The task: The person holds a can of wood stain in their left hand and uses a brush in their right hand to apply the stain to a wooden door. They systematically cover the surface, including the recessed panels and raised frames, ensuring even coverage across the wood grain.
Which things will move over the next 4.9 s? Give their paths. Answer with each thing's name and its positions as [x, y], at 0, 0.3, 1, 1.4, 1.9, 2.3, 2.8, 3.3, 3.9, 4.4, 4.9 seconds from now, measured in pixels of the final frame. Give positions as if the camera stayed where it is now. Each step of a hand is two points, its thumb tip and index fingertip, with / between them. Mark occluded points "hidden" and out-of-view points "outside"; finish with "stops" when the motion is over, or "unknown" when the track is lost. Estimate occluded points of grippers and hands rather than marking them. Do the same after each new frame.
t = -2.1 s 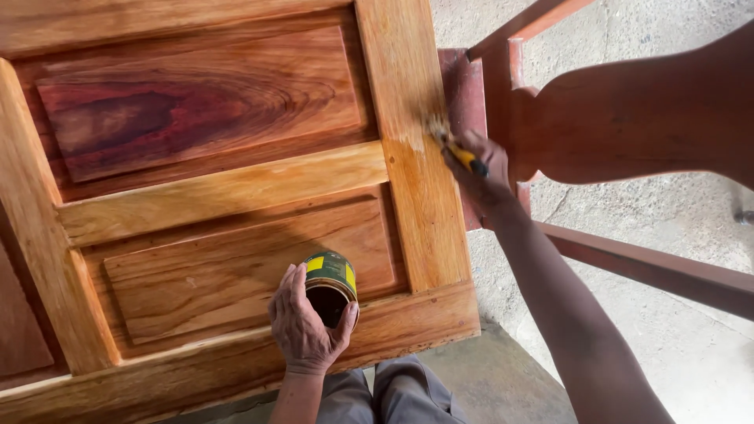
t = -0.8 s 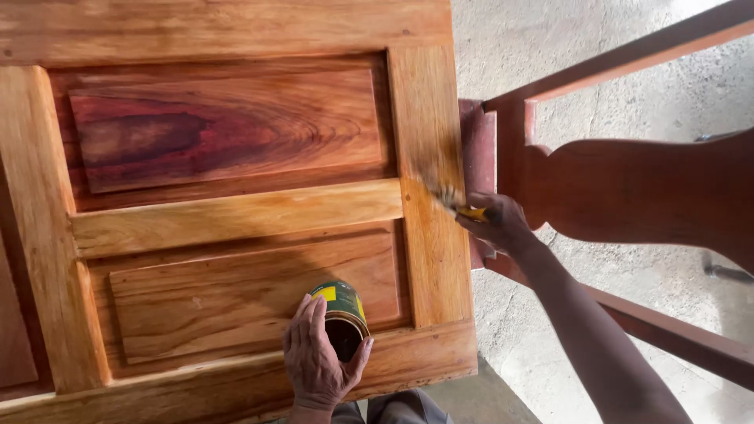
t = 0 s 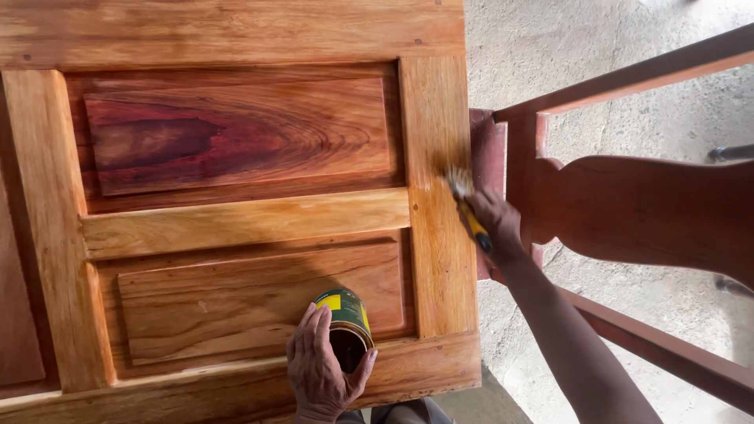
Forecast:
green and yellow can of wood stain: [344, 326] [344, 329] [337, 330] [336, 326] [339, 326] [341, 327] [344, 328] [331, 357] [210, 381] [114, 362] [118, 352]
paintbrush with yellow and black handle: [468, 212] [499, 213] [489, 199] [494, 161] [456, 224] [440, 152] [443, 258] [366, 239] [274, 222] [375, 189] [301, 214]
left hand: [373, 349]/[324, 311] [374, 349]/[326, 310] [369, 350]/[321, 310] [370, 347]/[321, 309] [374, 348]/[326, 309] [373, 348]/[326, 309] [375, 350]/[326, 309] [368, 390]/[326, 329] [245, 400]/[181, 350] [165, 379]/[68, 328] [169, 367]/[86, 324]
right hand: [460, 212]/[466, 206] [480, 221]/[479, 223] [473, 202]/[482, 208] [475, 161]/[480, 162] [444, 226]/[451, 223] [425, 167]/[433, 163] [434, 264]/[436, 260] [353, 239]/[362, 237] [279, 229]/[277, 217] [365, 187]/[372, 192] [288, 215]/[303, 211]

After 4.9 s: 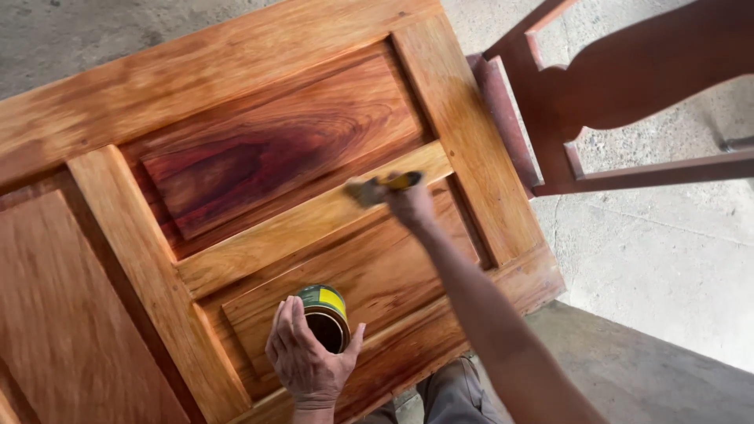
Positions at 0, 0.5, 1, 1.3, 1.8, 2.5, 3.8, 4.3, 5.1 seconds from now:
green and yellow can of wood stain: [322, 318] [330, 314] [338, 310] [342, 309] [347, 306] [344, 304] [330, 322] [295, 344] [153, 399]
paintbrush with yellow and black handle: [386, 185] [445, 209] [468, 207] [401, 235] [483, 181] [479, 203] [395, 333] [468, 322] [339, 332]
left hand: [359, 323]/[295, 298] [361, 320]/[300, 294] [365, 319]/[306, 289] [367, 319]/[310, 289] [373, 316]/[317, 286] [371, 313]/[315, 285] [366, 329]/[302, 296] [317, 366]/[250, 320] [193, 392]/[80, 400]
right hand: [377, 189]/[386, 184] [435, 201]/[438, 204] [461, 194]/[462, 199] [391, 229]/[392, 232] [468, 187]/[481, 190] [470, 218]/[474, 218] [385, 333]/[390, 324] [453, 313]/[461, 310] [347, 348]/[344, 340]

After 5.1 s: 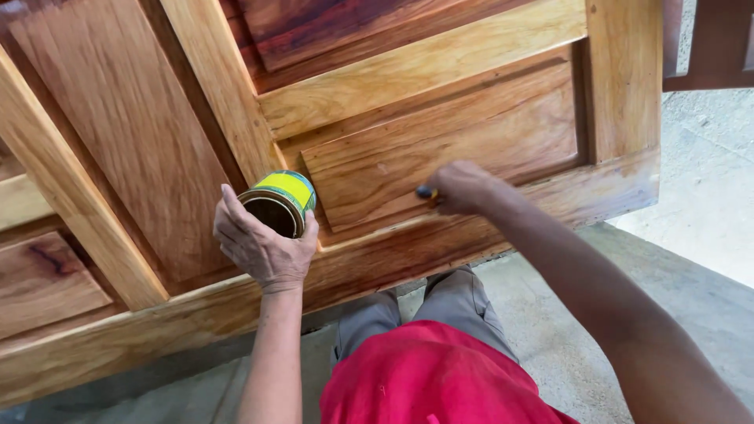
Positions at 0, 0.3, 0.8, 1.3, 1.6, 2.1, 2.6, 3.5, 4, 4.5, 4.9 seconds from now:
paintbrush with yellow and black handle: [429, 194] [345, 223] [423, 199] [340, 222] [347, 214] [344, 212] [343, 225] [390, 225] [472, 200] [433, 176] [332, 216]
right hand: [435, 210]/[432, 202] [355, 237]/[351, 229] [417, 221]/[424, 209] [325, 234]/[332, 228] [329, 227]/[337, 228] [330, 231]/[339, 224] [341, 240]/[347, 226] [387, 225]/[392, 218] [462, 194]/[467, 197] [417, 174]/[426, 174] [329, 217]/[342, 214]

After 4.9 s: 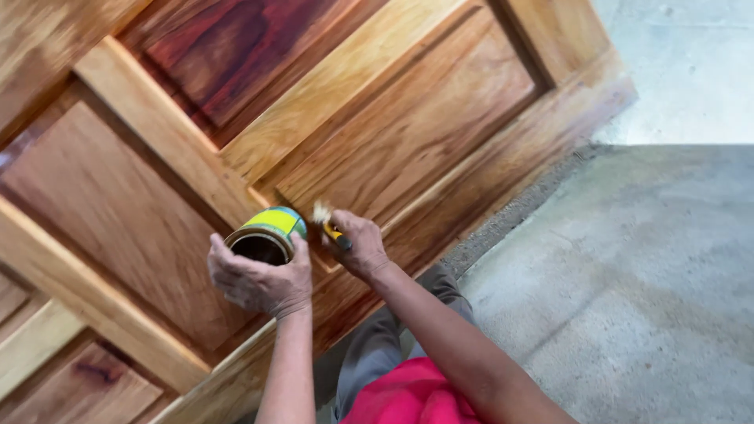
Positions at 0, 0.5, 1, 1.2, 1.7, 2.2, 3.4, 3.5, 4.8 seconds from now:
green and yellow can of wood stain: [267, 238] [261, 234] [259, 231] [261, 233] [253, 232] [246, 231] [250, 235] [252, 236] [255, 239]
paintbrush with yellow and black handle: [332, 230] [470, 200] [468, 186] [451, 204] [517, 194] [415, 275] [391, 286] [420, 252] [410, 263]
left hand: [291, 229]/[210, 236] [288, 227]/[212, 228] [286, 225]/[210, 227] [286, 225]/[211, 225] [281, 224]/[206, 227] [277, 224]/[203, 227] [280, 227]/[206, 229] [280, 229]/[205, 229] [273, 234]/[193, 238]
right hand: [329, 231]/[340, 224] [458, 195]/[458, 204] [451, 187]/[455, 188] [444, 198]/[446, 204] [505, 189]/[506, 192] [409, 274]/[413, 267] [392, 278]/[397, 275] [414, 252]/[419, 251] [394, 256]/[398, 254]

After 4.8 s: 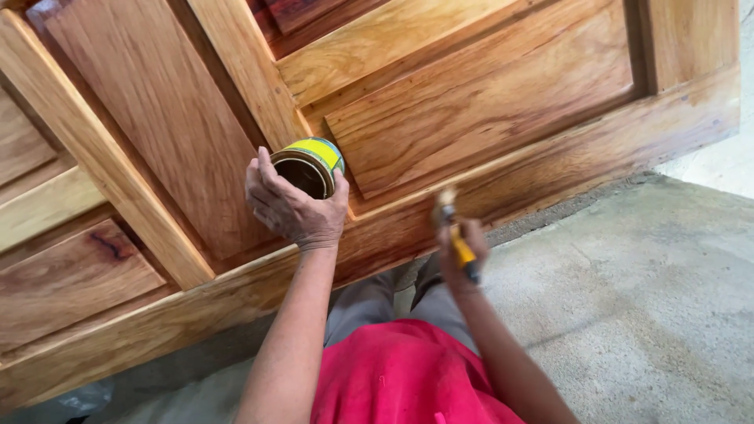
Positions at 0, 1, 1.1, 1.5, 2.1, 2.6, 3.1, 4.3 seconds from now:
green and yellow can of wood stain: [306, 168] [297, 172] [294, 174] [289, 171] [312, 163] [349, 135] stops
paintbrush with yellow and black handle: [457, 238] [432, 277] [411, 282] [623, 203] [616, 184] [529, 223] [691, 185] [536, 199]
left hand: [333, 168]/[258, 149] [335, 169]/[263, 153] [334, 172]/[263, 156] [339, 167]/[267, 153] [381, 160]/[307, 129] [444, 128]/[372, 80] [444, 241]/[439, 239] [439, 246]/[445, 246]
right hand: [441, 226]/[447, 225] [428, 268]/[436, 266] [408, 279]/[413, 273] [595, 191]/[599, 197] [597, 180]/[610, 171] [530, 208]/[540, 201] [662, 170]/[670, 175] [515, 193]/[525, 188]

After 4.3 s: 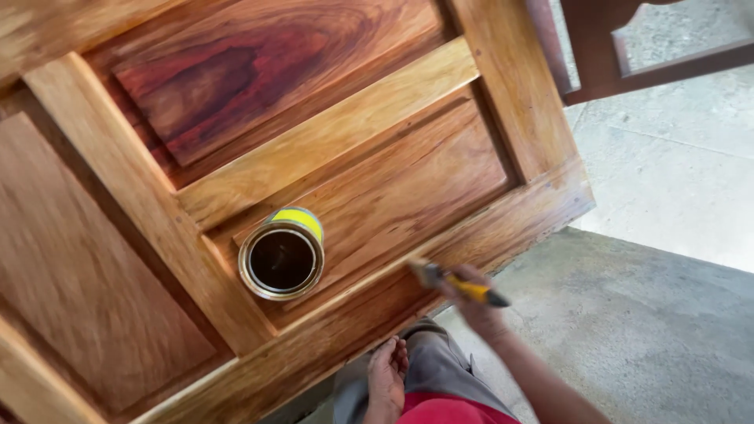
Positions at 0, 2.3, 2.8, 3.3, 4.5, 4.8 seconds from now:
green and yellow can of wood stain: [283, 252] hidden hidden [391, 179] [391, 163] [394, 163]
paintbrush with yellow and black handle: [459, 285] [649, 146] [605, 105] [623, 70] [596, 25] [598, 67]
right hand: [442, 283]/[448, 277] [641, 142]/[648, 138] [599, 98]/[594, 99] [614, 58]/[618, 69] [579, 24]/[590, 25] [582, 70]/[598, 67]

